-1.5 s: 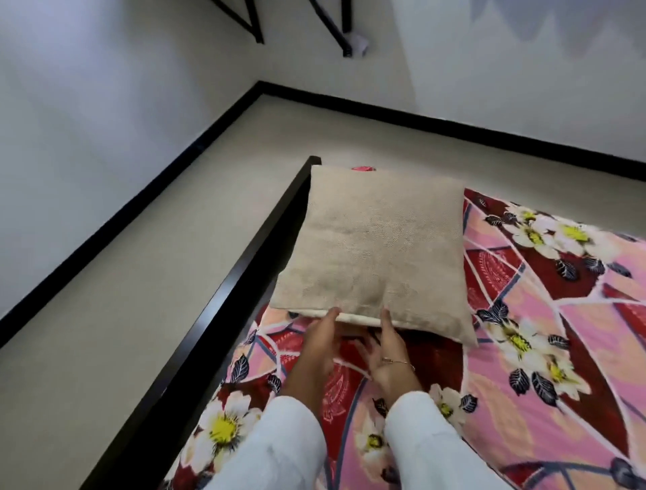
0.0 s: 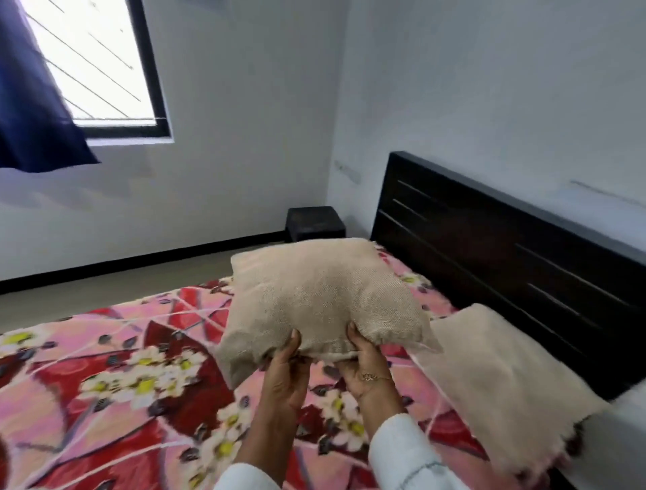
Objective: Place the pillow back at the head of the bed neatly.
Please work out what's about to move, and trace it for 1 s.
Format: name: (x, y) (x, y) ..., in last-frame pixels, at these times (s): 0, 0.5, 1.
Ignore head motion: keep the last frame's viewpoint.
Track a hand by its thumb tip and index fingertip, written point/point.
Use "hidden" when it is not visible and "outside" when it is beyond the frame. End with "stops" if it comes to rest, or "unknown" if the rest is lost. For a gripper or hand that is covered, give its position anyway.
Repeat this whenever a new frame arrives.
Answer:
beige square pillow: (317, 299) (419, 257) (417, 283)
left hand: (303, 334)/(306, 323) (416, 279)/(422, 271) (432, 316)/(436, 315)
right hand: (339, 324)/(332, 323) (440, 268)/(431, 270) (453, 306)/(449, 306)

